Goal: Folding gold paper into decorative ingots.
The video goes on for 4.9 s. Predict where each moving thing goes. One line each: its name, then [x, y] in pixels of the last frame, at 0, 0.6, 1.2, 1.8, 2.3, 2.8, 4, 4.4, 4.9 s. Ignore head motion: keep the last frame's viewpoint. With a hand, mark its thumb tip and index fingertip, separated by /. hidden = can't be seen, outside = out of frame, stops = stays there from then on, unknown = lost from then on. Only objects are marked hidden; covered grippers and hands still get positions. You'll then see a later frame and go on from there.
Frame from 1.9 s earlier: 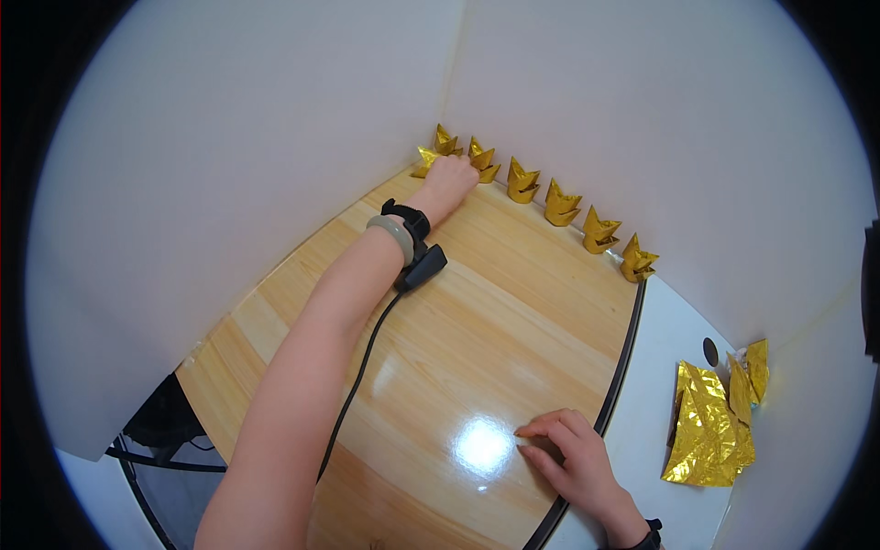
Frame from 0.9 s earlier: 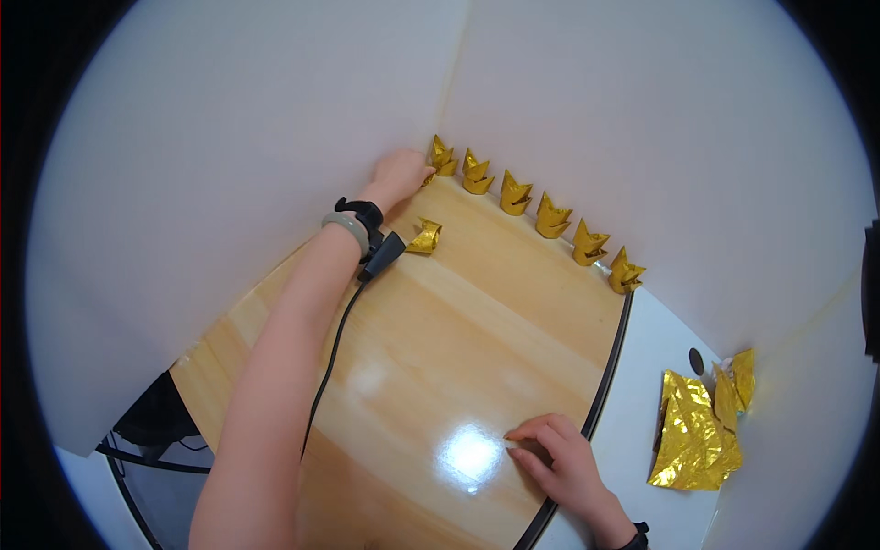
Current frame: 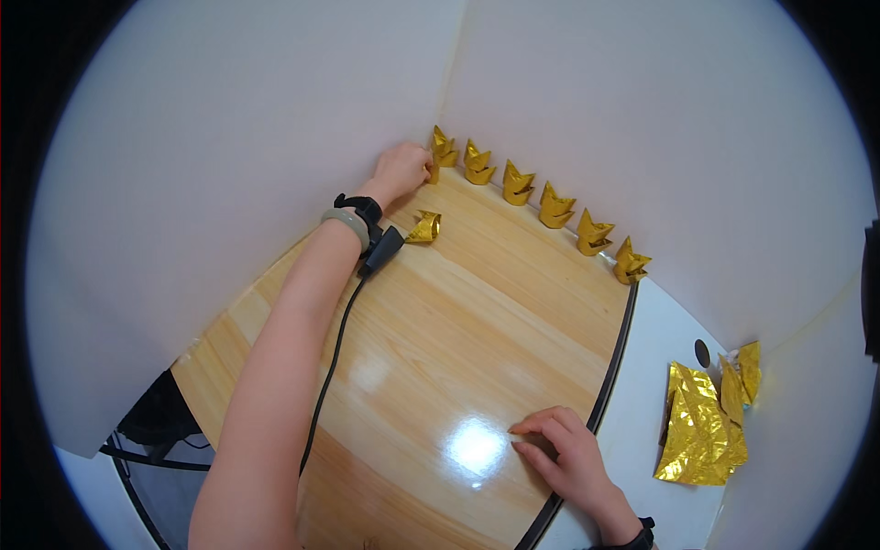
folded gold paper ingot: [425, 228] [425, 228] [429, 152] stops
left hand: [428, 174]/[433, 167] [434, 186]/[410, 188] [422, 170]/[413, 153] [424, 135]/[437, 127] [419, 145]/[426, 142] [431, 207]/[443, 206] [455, 201]/[433, 173] [448, 204]/[429, 186] [446, 253]/[432, 211]
right hand: [523, 449]/[522, 433] [521, 445]/[520, 432] [523, 445]/[522, 431] [521, 450]/[519, 434] [522, 450]/[520, 434] [523, 449]/[522, 434] [600, 461]/[604, 444] [636, 456]/[654, 429] [639, 451]/[673, 427]

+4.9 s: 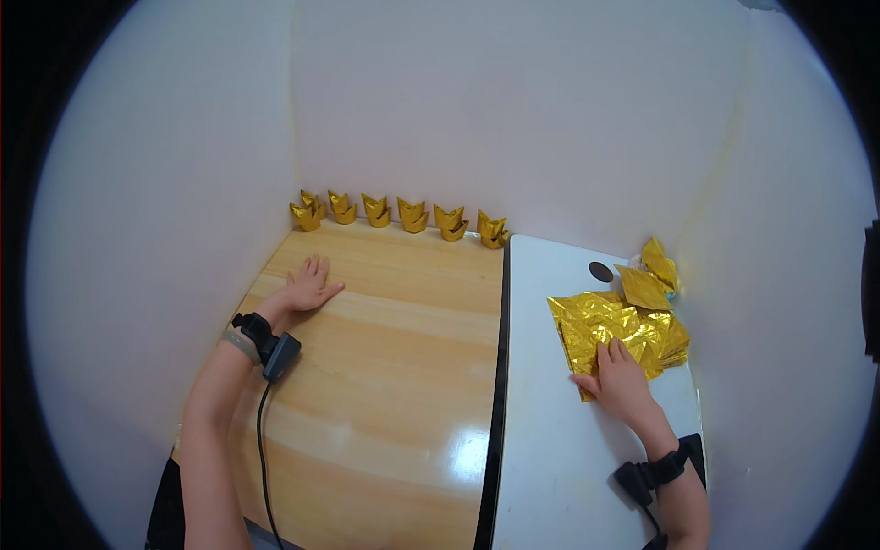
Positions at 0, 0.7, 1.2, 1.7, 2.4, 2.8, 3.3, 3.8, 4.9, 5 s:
gold foil paper sheet: [609, 334] [624, 320] [571, 363] [453, 360] [425, 380] [428, 380] [417, 363] [419, 358] [413, 362] [416, 365]
left hand: [343, 287]/[324, 259] [364, 317]/[363, 285] [406, 339]/[414, 311] [395, 324]/[392, 273] [421, 416]/[418, 347] [408, 415]/[403, 347] [412, 427]/[421, 375] [388, 376]/[385, 335] [414, 421]/[430, 379] [411, 418]/[431, 382]
right hand: [578, 377]/[604, 344] [640, 327]/[636, 314] [584, 356]/[589, 357] [501, 339]/[500, 333] [437, 434]/[437, 357] [478, 436]/[467, 359] [463, 401]/[461, 356] [467, 363]/[475, 308] [474, 382]/[457, 357] [471, 388]/[459, 372]

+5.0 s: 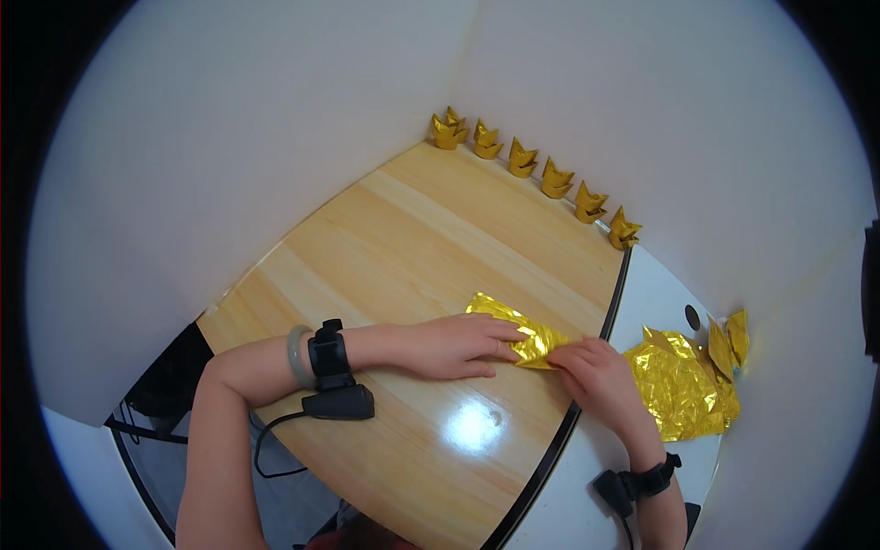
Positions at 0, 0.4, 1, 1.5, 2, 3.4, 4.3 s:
gold foil paper sheet: [524, 334] [528, 332] [533, 339] [516, 332] [519, 341] [520, 355] [532, 352]
left hand: [488, 382]/[522, 354] [496, 402]/[525, 358] [496, 407]/[525, 360] [496, 404]/[523, 361] [486, 387]/[515, 343] [488, 371]/[502, 351] [482, 367]/[495, 353]
right hand: [558, 376]/[554, 356] [547, 372]/[558, 329] [573, 364]/[574, 334] [538, 358]/[531, 332] [524, 405]/[539, 343] [553, 384]/[551, 359] [554, 389]/[593, 340]

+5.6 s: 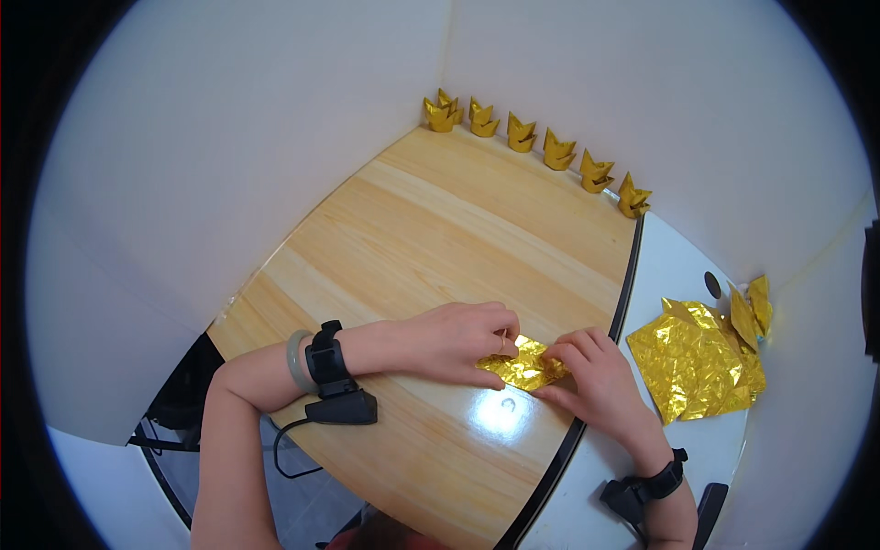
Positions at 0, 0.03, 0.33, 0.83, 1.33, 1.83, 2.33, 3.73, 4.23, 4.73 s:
gold foil paper sheet: [524, 364] [523, 365] [524, 363] [523, 352] [526, 356] [542, 358] [533, 357] [520, 354] stops
left hand: [496, 382]/[513, 355] [496, 385]/[513, 356] [499, 385]/[510, 360] [509, 342]/[506, 330] [498, 353]/[521, 354] [498, 357]/[522, 357] [508, 355]/[535, 351] [503, 345]/[526, 337] [505, 354]/[528, 352] [525, 357]/[536, 338]
right hand: [539, 392]/[552, 359] [539, 393]/[551, 362] [546, 386]/[550, 366] [557, 358]/[559, 339] [516, 410]/[533, 344] [577, 381]/[589, 333] [573, 362]/[574, 332] [556, 371]/[553, 358] [545, 368]/[560, 344] [529, 370]/[554, 323]

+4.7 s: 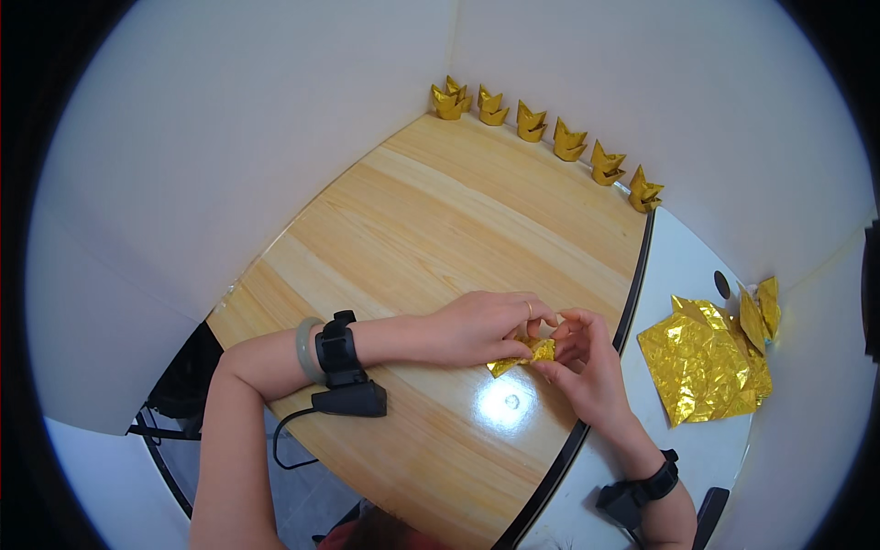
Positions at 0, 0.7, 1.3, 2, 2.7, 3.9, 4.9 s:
gold foil paper sheet: [529, 355] [534, 353] [532, 347] [530, 344] [538, 339] [537, 330] [554, 323]
left hand: [531, 354]/[543, 333] [504, 338]/[511, 345] [508, 347]/[533, 329] [508, 346]/[533, 327] [538, 343]/[533, 337] [534, 314]/[534, 310] [536, 312]/[539, 303]
right hand: [534, 367]/[561, 318] [575, 361]/[558, 351] [559, 354]/[572, 333] [547, 366]/[555, 339] [554, 332]/[552, 349] [562, 331]/[550, 346] [575, 317]/[550, 310]

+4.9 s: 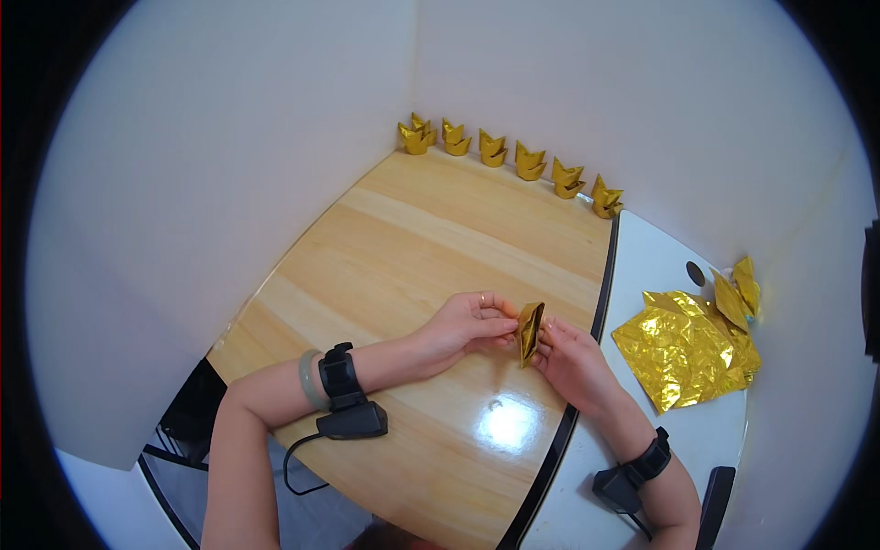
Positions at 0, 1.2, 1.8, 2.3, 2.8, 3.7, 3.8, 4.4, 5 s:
gold foil paper sheet: [529, 331] [524, 368] [516, 369] [519, 367] [513, 362] [441, 154] [438, 157] [443, 163] [449, 157]
left hand: [511, 323]/[514, 315] [497, 369]/[506, 362] [489, 375]/[504, 361] [501, 377]/[501, 362] [489, 366]/[493, 364] [429, 146]/[433, 147] [427, 142]/[432, 144] [434, 168]/[438, 163] [450, 161]/[440, 161]
right hand: [548, 323]/[525, 320] [554, 364]/[558, 345] [546, 392]/[544, 369] [544, 390]/[543, 373] [545, 378]/[539, 365] [531, 377]/[528, 347] stops

